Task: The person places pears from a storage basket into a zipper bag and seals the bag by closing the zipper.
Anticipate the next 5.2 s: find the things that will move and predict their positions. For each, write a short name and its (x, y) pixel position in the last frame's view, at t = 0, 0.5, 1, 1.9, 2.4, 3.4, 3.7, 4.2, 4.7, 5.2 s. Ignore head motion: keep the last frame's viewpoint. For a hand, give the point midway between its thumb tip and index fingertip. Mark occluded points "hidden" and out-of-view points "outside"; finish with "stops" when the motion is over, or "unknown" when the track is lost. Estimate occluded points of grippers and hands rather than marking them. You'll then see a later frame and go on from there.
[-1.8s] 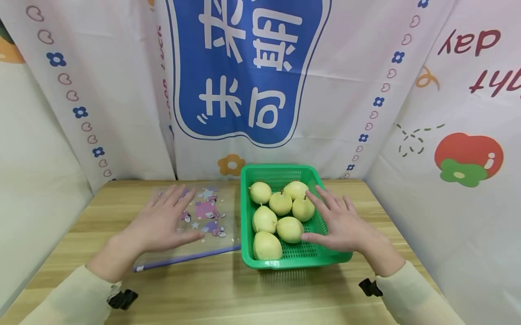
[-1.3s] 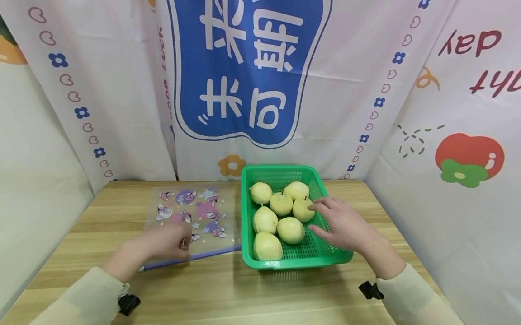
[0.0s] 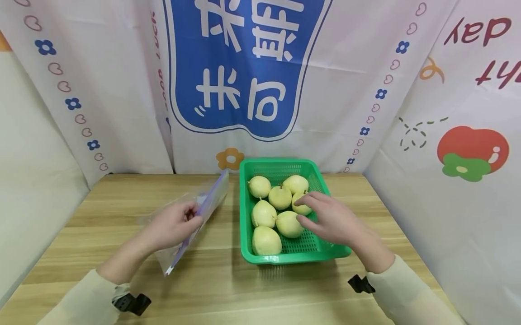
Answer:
clear zipper bag with cartoon print: (187, 224) (217, 223) (215, 203) (208, 212) (198, 206) (196, 216) (195, 216) (202, 220) (201, 218) (208, 210)
yellow pear: (289, 224) (289, 224) (289, 224) (289, 224) (289, 224) (292, 232) (291, 208) (245, 172) (232, 202) (199, 230)
left hand: (192, 221) (220, 210) (172, 184) (197, 178) (188, 170) (200, 181) (200, 181) (211, 180) (208, 175) (191, 163)
right hand: (289, 212) (240, 205) (265, 204) (252, 201) (270, 193) (281, 231) (279, 207) (241, 172) (223, 200) (252, 169)

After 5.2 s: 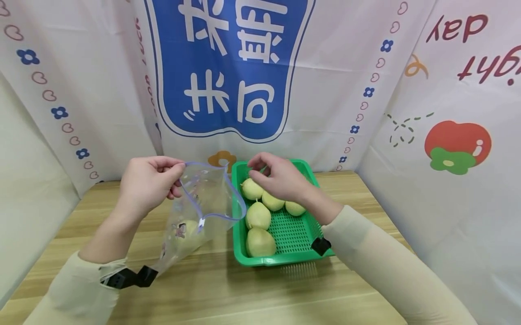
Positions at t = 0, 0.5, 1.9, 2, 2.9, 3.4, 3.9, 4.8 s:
yellow pear: (189, 235) (189, 237) (188, 240) (189, 240) (172, 242) stops
yellow pear: (295, 206) (295, 206) (258, 168) (245, 171) (201, 234) (198, 228) stops
left hand: (180, 167) (186, 171) (190, 175) (191, 175) (181, 166) (171, 165) (175, 172) (183, 175)
right hand: (242, 171) (274, 175) (266, 153) (253, 156) (230, 176) (253, 195) (242, 221) (267, 228)

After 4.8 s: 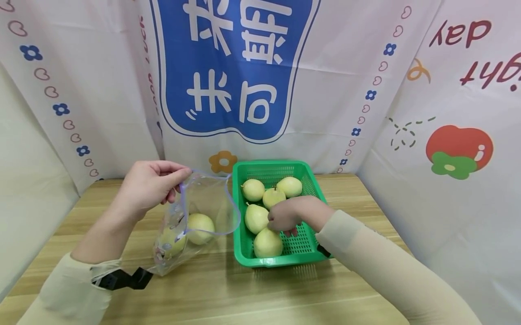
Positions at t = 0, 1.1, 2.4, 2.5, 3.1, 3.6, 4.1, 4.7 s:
yellow pear: (268, 244) (215, 196) (193, 205) (193, 205) (192, 205) (194, 205) hidden hidden
yellow pear: (274, 198) (274, 198) (274, 198) (274, 198) (280, 204) (255, 164) (204, 195) (207, 200)
right hand: (268, 229) (223, 190) (269, 188) (268, 187) (274, 197) (263, 162) (216, 181) (245, 198)

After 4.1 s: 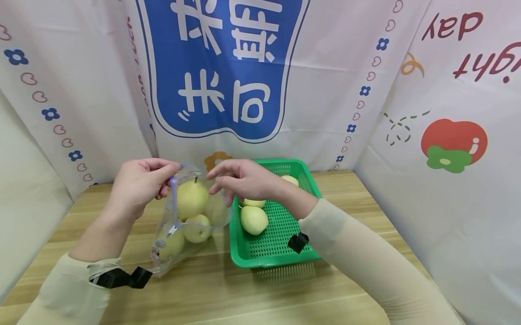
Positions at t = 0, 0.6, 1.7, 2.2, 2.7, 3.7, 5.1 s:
yellow pear: (254, 220) (254, 220) (265, 231) (277, 221) (241, 181) (198, 203) (199, 203)
yellow pear: (253, 200) (253, 200) (253, 200) (253, 200) (253, 200) (253, 200) (255, 212)
right hand: (209, 183) (240, 199) (276, 223) (271, 207) (255, 174) (247, 184) (266, 212)

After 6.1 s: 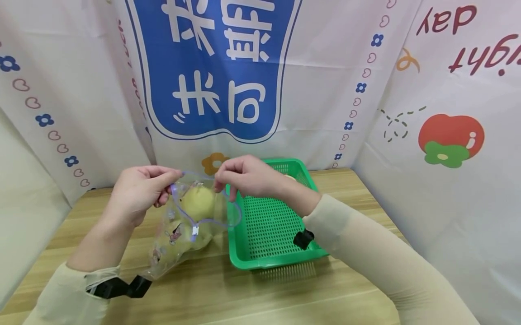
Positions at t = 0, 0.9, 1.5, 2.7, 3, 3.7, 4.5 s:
clear zipper bag with cartoon print: (191, 224) (186, 225) (186, 225) (186, 226) (182, 227) (180, 227) (186, 215)
yellow pear: (281, 186) (283, 187) (275, 207) (198, 202) hidden hidden hidden
left hand: (176, 175) (172, 178) (171, 178) (170, 179) (171, 179) (172, 201) (167, 229)
right hand: (214, 183) (273, 182) (263, 203) (207, 190) (192, 219) (187, 226) (176, 224)

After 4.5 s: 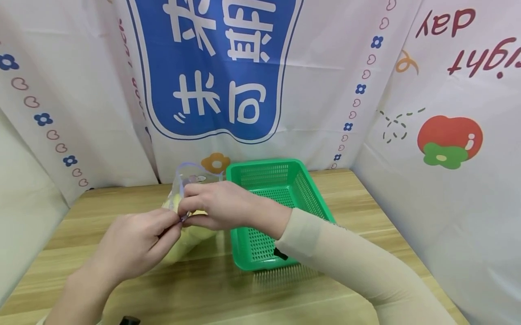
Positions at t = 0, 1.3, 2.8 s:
clear zipper bag with cartoon print: (187, 215) (185, 235) (181, 239)
left hand: (168, 230) (130, 272) (155, 192)
right hand: (177, 224) (214, 176) (227, 164)

